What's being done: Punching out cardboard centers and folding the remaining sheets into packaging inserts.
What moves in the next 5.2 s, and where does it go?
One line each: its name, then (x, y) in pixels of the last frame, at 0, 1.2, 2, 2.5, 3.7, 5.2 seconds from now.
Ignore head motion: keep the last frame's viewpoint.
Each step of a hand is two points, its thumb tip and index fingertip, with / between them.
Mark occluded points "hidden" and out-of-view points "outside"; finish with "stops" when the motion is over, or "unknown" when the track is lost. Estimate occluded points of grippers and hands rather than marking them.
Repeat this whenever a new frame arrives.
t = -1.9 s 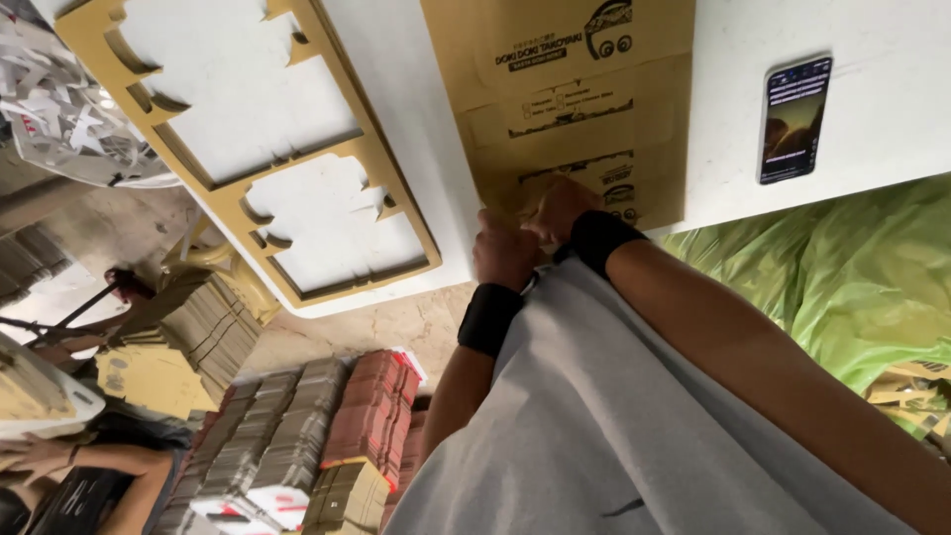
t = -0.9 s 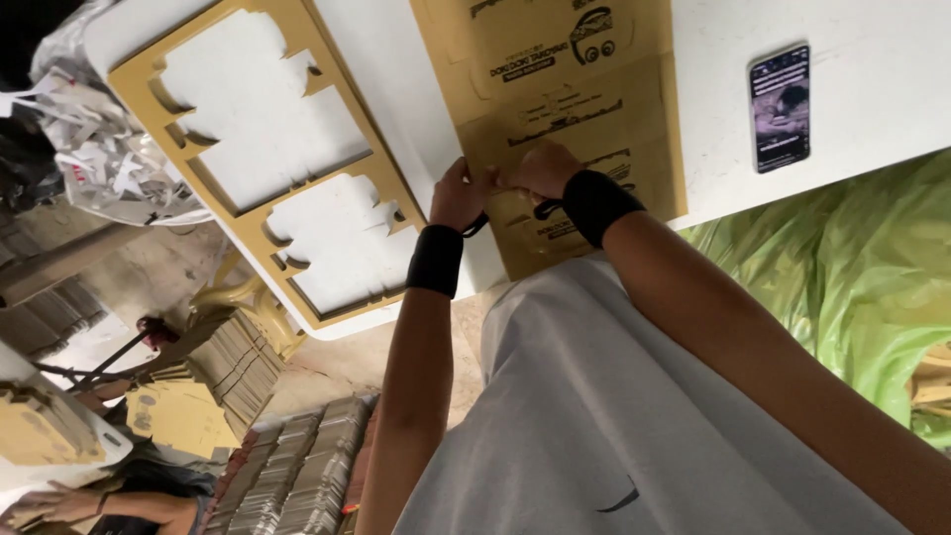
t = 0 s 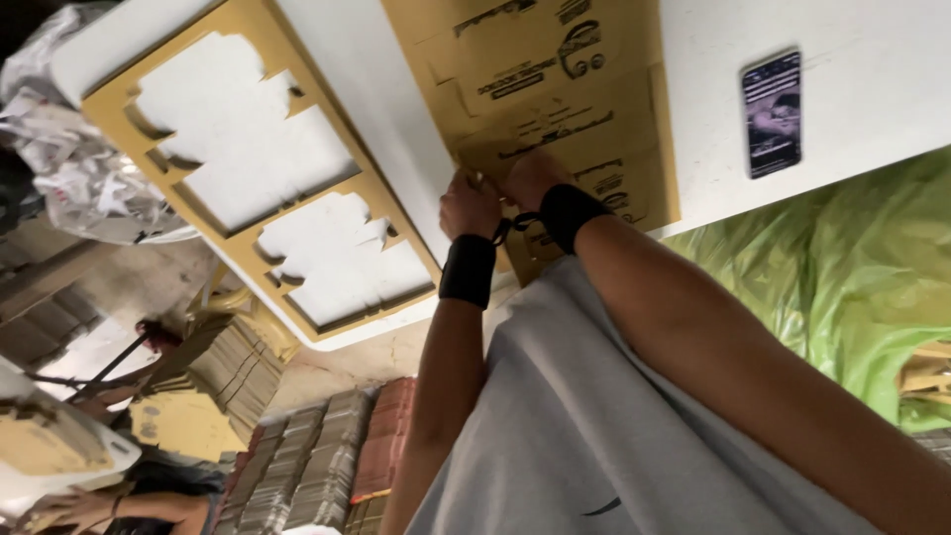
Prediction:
printed brown die-cut cardboard sheets: (547, 95) (548, 106) (542, 104) (539, 100) (547, 116) (546, 102)
left hand: (488, 180)/(480, 186) (491, 212)/(469, 217) (493, 217)/(474, 218) (500, 224)/(476, 221) (524, 250)/(484, 241) (636, 148)/(557, 89)
right hand: (507, 211)/(522, 211) (485, 234)/(528, 246) (507, 232)/(526, 245) (524, 225)/(533, 238) (503, 221)/(528, 233) (638, 186)/(640, 207)

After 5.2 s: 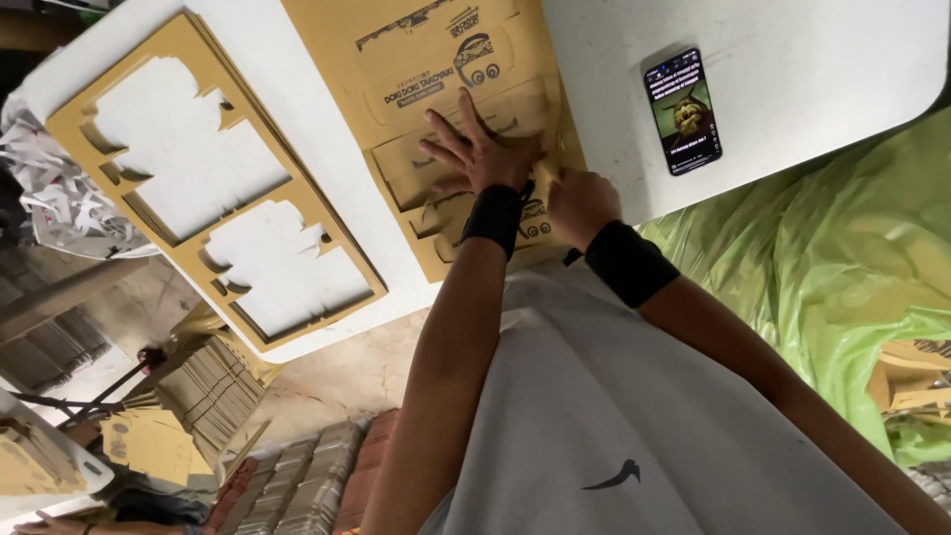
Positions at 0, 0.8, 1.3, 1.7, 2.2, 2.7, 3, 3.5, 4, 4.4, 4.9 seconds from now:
printed brown die-cut cardboard sheets: (453, 104) (460, 103) (460, 105) (457, 105) (464, 110) (462, 107) (461, 100) (465, 111) (472, 123) (472, 116) (471, 115)
left hand: (543, 144)/(459, 91) (563, 172)/(486, 108) (564, 167)/(491, 107) (538, 201)/(513, 121) (511, 216)/(517, 127) (528, 204)/(516, 121) (557, 208)/(515, 124) (556, 215)/(519, 124) (545, 220)/(520, 130) (548, 202)/(521, 125) (544, 212)/(519, 121)
right hand: (554, 184)/(561, 206) (582, 183)/(587, 176) (577, 179)/(590, 180) (564, 188)/(578, 194) (595, 193)/(588, 204) (583, 196)/(578, 211) (551, 191)/(566, 201) (571, 184)/(576, 198) (559, 179)/(552, 191) (565, 164)/(550, 180) (548, 148)/(560, 173)

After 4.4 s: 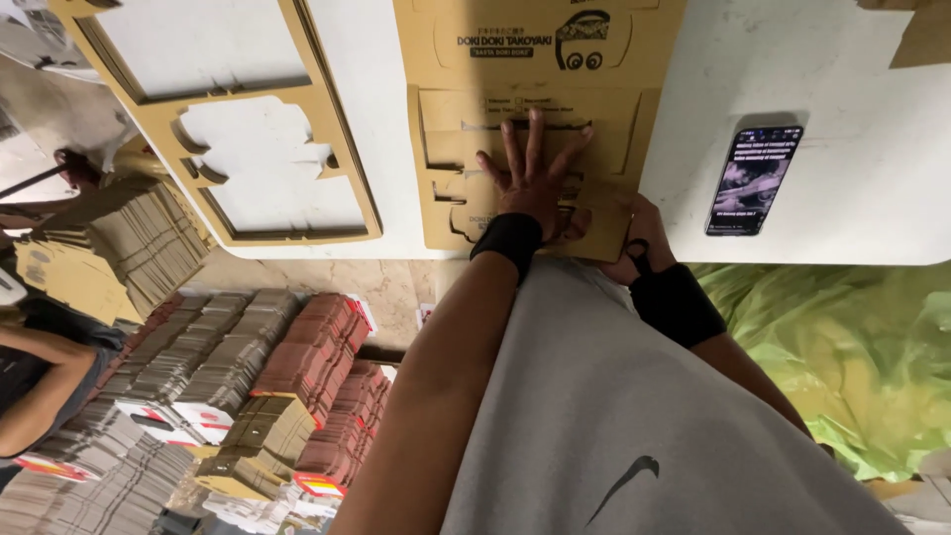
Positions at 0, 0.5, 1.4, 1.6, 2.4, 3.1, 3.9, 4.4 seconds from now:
left hand: (575, 215)/(585, 132) (567, 222)/(586, 133) (570, 217)/(587, 138) (608, 206)/(580, 116) (605, 198)/(568, 96) (577, 179)/(569, 96) (594, 184)/(571, 98) (593, 186)/(570, 97)
right hand: (610, 187)/(585, 188) (605, 181)/(600, 192) (613, 178)/(624, 210) (599, 182)/(608, 195) (599, 176)/(606, 190) (585, 175)/(616, 208) (633, 141)/(616, 179) (632, 158)/(629, 161)

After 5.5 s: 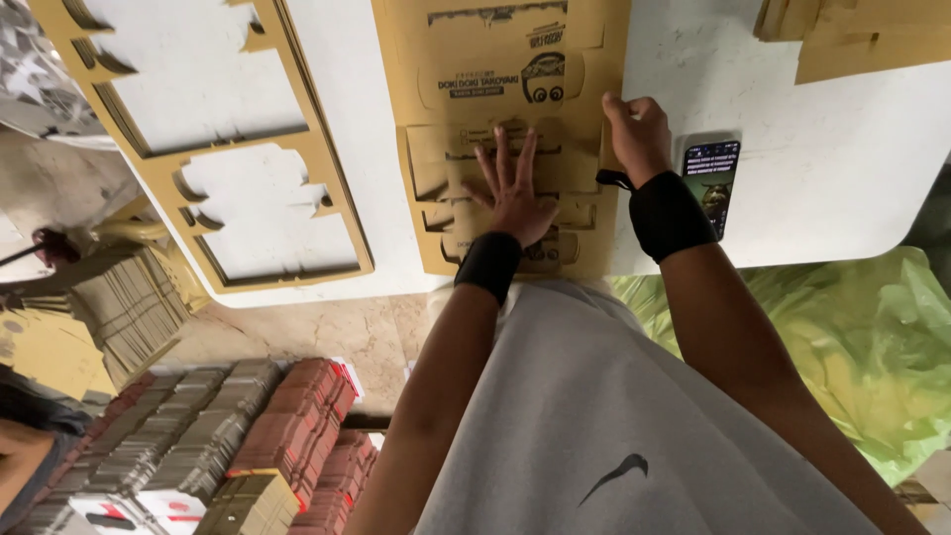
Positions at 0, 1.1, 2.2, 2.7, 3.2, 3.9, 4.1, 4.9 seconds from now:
printed brown die-cut cardboard sheets: (505, 113) (504, 101) (507, 100) (491, 93) (504, 99) (506, 93) (510, 95) (506, 106)
left hand: (544, 211)/(532, 130) (591, 141)/(498, 66) (563, 127)/(457, 85) (527, 148)/(455, 83) (562, 131)/(453, 80) (527, 151)/(476, 98) (552, 139)/(461, 78) (519, 137)/(451, 88)
right hand: (609, 95)/(617, 116) (584, 104)/(609, 138) (580, 91)/(591, 100) (559, 105)/(562, 108) (581, 91)/(615, 88) (579, 114)/(590, 120) (589, 108)/(596, 109) (574, 239)/(593, 224)

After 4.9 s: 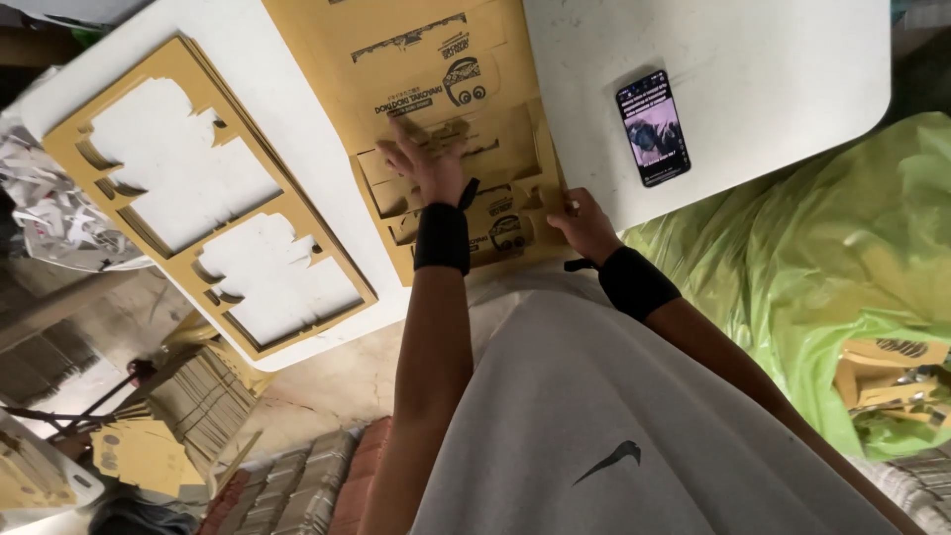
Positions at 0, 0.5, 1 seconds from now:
left hand: (467, 139)/(392, 118) (498, 271)/(493, 257) (502, 268)/(500, 257)
right hand: (545, 212)/(564, 195) (548, 215)/(558, 195) (537, 245)/(531, 234)

